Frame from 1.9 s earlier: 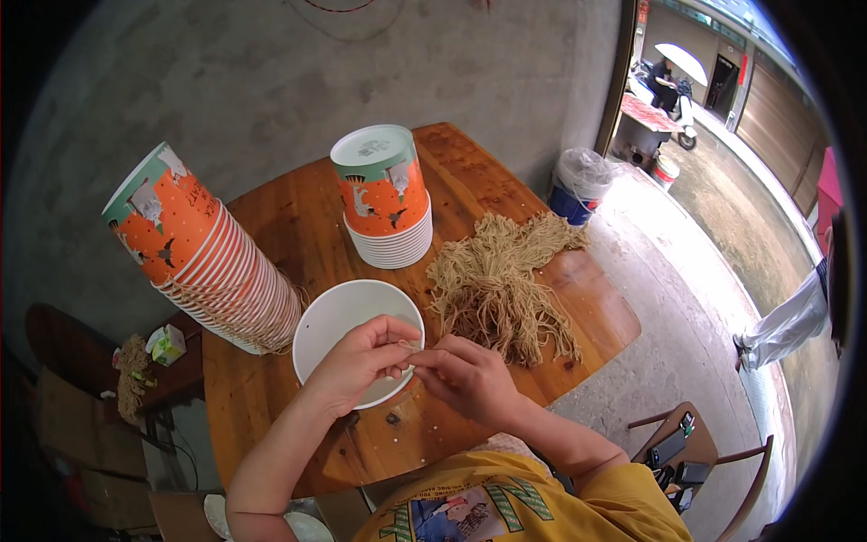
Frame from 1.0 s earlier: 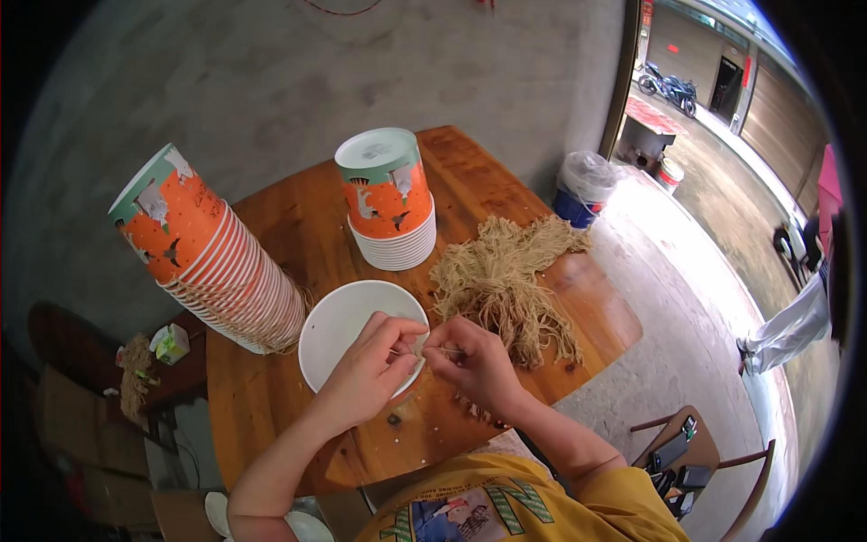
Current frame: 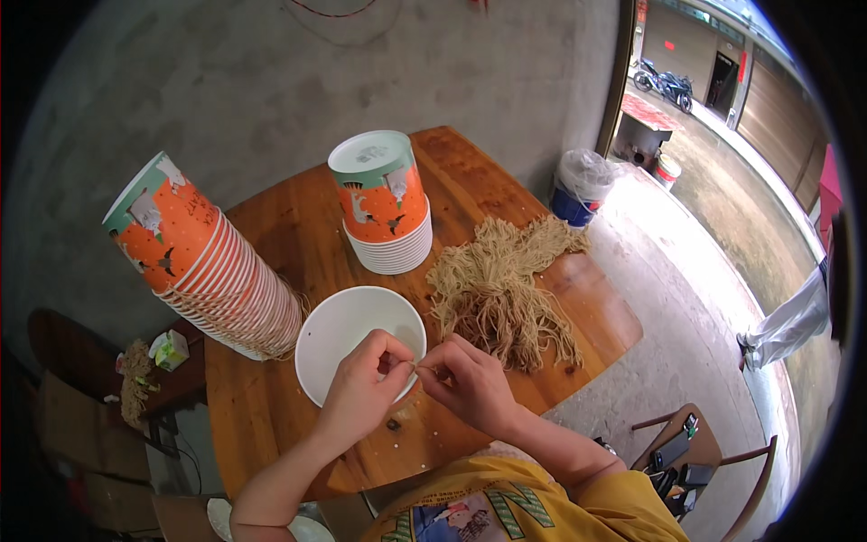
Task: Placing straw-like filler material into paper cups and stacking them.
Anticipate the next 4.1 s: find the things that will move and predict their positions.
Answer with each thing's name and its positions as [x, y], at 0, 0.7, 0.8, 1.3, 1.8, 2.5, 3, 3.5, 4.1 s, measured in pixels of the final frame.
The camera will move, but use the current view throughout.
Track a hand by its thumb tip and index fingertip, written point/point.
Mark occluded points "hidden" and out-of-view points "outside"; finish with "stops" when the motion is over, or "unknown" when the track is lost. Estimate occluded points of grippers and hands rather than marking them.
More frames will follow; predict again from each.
left hand: [407, 364]/[402, 358] [412, 364]/[407, 334] [411, 364]/[407, 335] [397, 372]/[403, 350] [410, 368]/[406, 362] [412, 370]/[414, 365] [408, 371]/[407, 365] [409, 370]/[409, 363] [408, 365]/[400, 359]
right hand: [420, 375]/[429, 366] [428, 359]/[434, 356] [427, 360]/[433, 356] [427, 364]/[433, 360] [424, 367]/[428, 368] [421, 367]/[426, 368] stops

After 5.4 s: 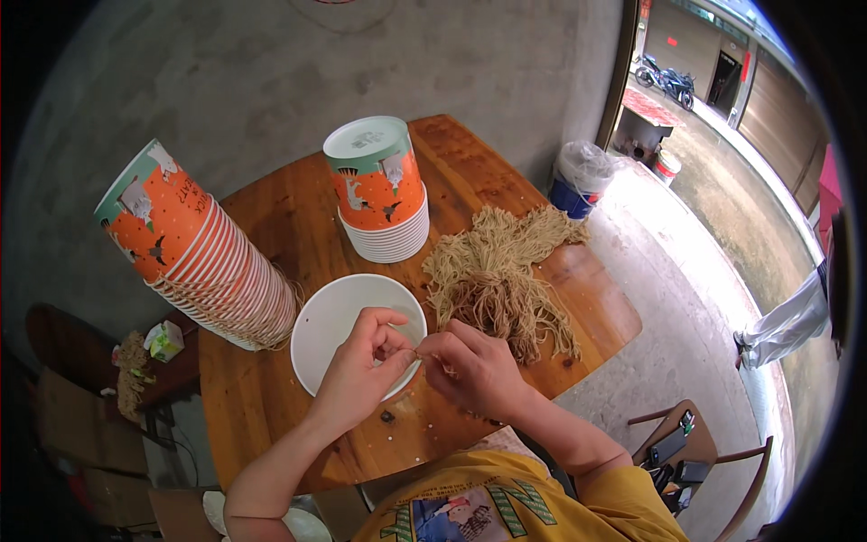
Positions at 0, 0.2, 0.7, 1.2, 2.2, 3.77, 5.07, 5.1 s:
orange paper bucket with white inside: [355, 333] [356, 332] [356, 333] [356, 333] [356, 336] [391, 309] [348, 338] [348, 338]
single strand of jute twine: [416, 352] [418, 351] [421, 350] [425, 363] [419, 385] [392, 408] [390, 306] [389, 308]
left hand: [409, 354]/[401, 325] [411, 354]/[404, 324] [412, 359]/[411, 338] [412, 355]/[410, 352] [358, 389]/[354, 380] [383, 368]/[392, 370] [295, 350]/[292, 349] [294, 351]/[291, 349]
right hand: [433, 360]/[427, 351] [428, 359]/[429, 347] [428, 350]/[428, 352] [435, 360]/[432, 367] [423, 407]/[411, 409] [412, 448]/[407, 439] [488, 294]/[486, 311] [483, 296]/[481, 311]

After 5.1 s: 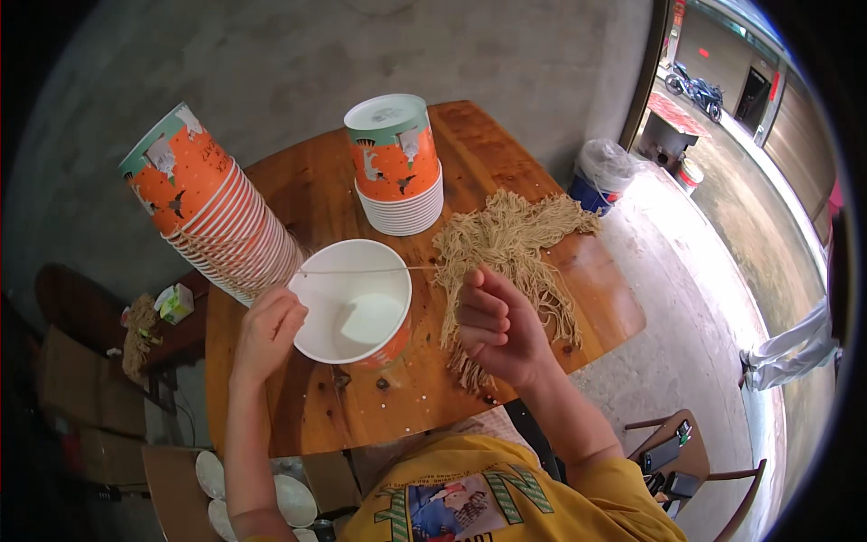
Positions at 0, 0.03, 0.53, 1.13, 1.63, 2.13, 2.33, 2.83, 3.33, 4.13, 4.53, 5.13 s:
orange paper bucket with white inside: [352, 304] [352, 303] [349, 303] [349, 303] [349, 303] [349, 303] [351, 299] [349, 300] [350, 300] [330, 302] [342, 297] [348, 296]
single strand of jute twine: [393, 270] [393, 271] [403, 289] [414, 306] [417, 299] [412, 292] [413, 289] [409, 277] [409, 275] [387, 284] [390, 297] [395, 298]
left hand: [299, 310]/[297, 309] [298, 310]/[295, 308] [447, 376]/[442, 373] [421, 382]/[415, 376] [402, 378]/[396, 373] [386, 372]/[379, 357] [377, 348]/[375, 326] [381, 348]/[382, 324] [383, 347]/[384, 323] [373, 324]/[369, 325] [385, 305]/[382, 302] [390, 307]/[391, 292]
right hand: [490, 267]/[486, 281] [485, 269]/[480, 281] [468, 297]/[465, 315] [447, 358]/[443, 334] [415, 385]/[413, 373] [427, 357]/[433, 357] [421, 348]/[426, 346] [414, 342]/[419, 337] [411, 338]/[417, 334] [387, 340]/[397, 331] [407, 318]/[408, 306] [406, 311]/[412, 313]

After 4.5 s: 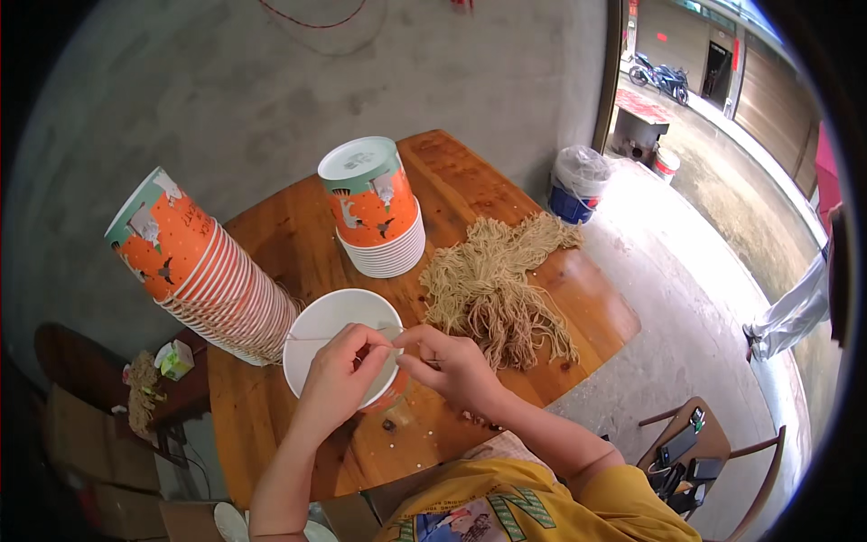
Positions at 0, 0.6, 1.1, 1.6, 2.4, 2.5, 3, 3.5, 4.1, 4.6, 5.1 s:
orange paper bucket with white inside: [341, 346] [347, 344] [353, 343] [352, 340] [354, 341] stops
single strand of jute twine: [387, 341] [393, 341] [374, 327] [346, 333] [362, 329] [373, 324] [377, 324] [368, 326] [364, 325] [356, 328] [418, 345]
left hand: [384, 350]/[380, 347] [389, 352]/[388, 337] [403, 360]/[404, 346] [404, 354]/[407, 346] [415, 348]/[423, 350] [416, 351]/[427, 352] [416, 346]/[421, 355] [410, 346]/[419, 344] [405, 353]/[412, 340] [411, 355]/[414, 336] [405, 358]/[405, 352]
right hand: [407, 360]/[406, 348] [405, 353]/[411, 354] [411, 348]/[411, 346] [409, 349]/[404, 346] [403, 335]/[399, 328] [405, 326]/[402, 321] [431, 355]/[436, 341] [420, 370]/[417, 360] [429, 369]/[418, 357] [425, 357]/[430, 349] [426, 360]/[432, 353]

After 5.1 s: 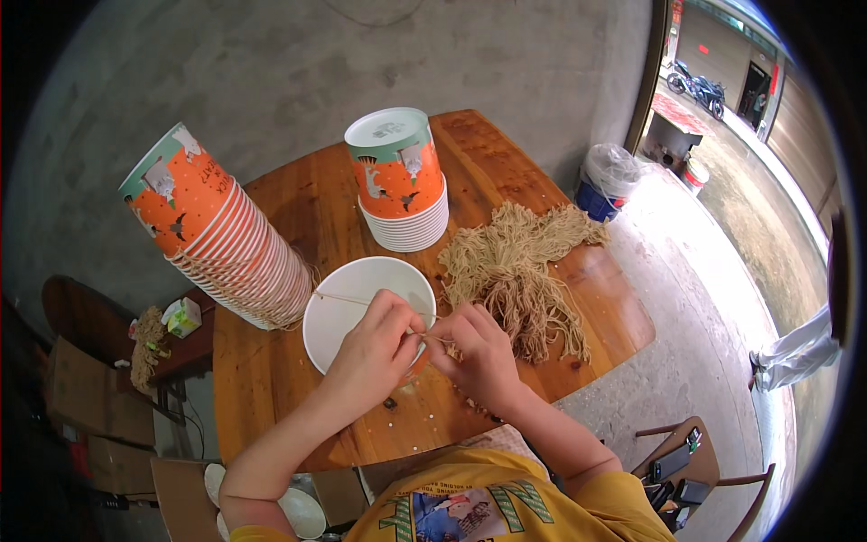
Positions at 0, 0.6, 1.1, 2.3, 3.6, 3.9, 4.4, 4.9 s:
left hand: [410, 338]/[411, 331] [413, 340]/[405, 334] [417, 339]/[407, 311] [416, 335]/[414, 304] [412, 336]/[414, 330] [411, 331]/[411, 328] [413, 346]/[420, 330] [417, 341]/[412, 338]
right hand: [432, 342]/[439, 335] [429, 349]/[435, 342] [431, 339]/[440, 339] [437, 339]/[438, 334] [434, 355]/[437, 348] [433, 359]/[435, 352] stops

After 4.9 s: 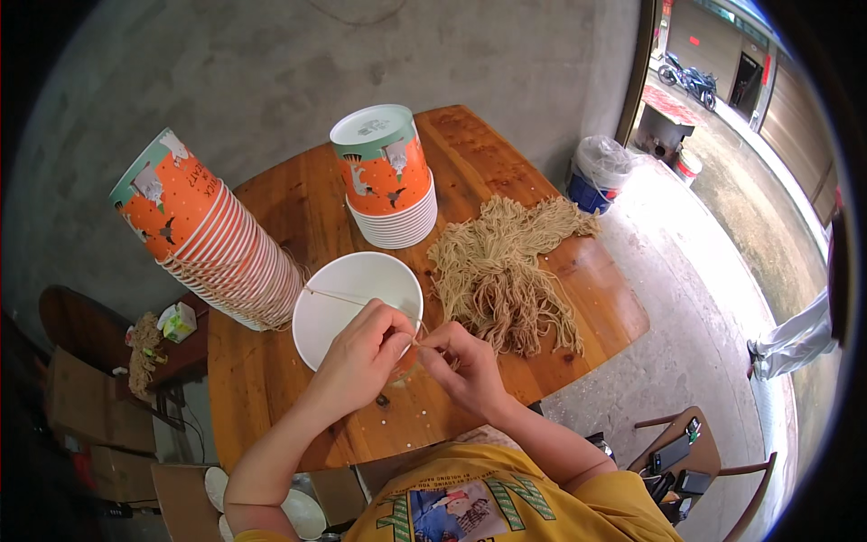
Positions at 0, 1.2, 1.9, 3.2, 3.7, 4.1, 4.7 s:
orange paper bucket with white inside: [356, 310] [353, 311] [371, 297] [390, 289] [390, 289] [393, 287] [304, 288]
single strand of jute twine: [417, 335] [398, 322] [392, 332] [411, 325] [410, 324] [415, 286] [307, 178]
left hand: [407, 336]/[401, 333] [376, 339]/[371, 331] [393, 365]/[406, 361] [385, 352]/[396, 349] [382, 347]/[391, 350] [373, 360]/[378, 356] [333, 430]/[211, 317]
right hand: [421, 354]/[423, 350] [411, 368]/[417, 354] [411, 389]/[414, 376] [427, 413]/[403, 401] [427, 412]/[402, 405] [437, 380]/[404, 352] [395, 203]/[397, 212]

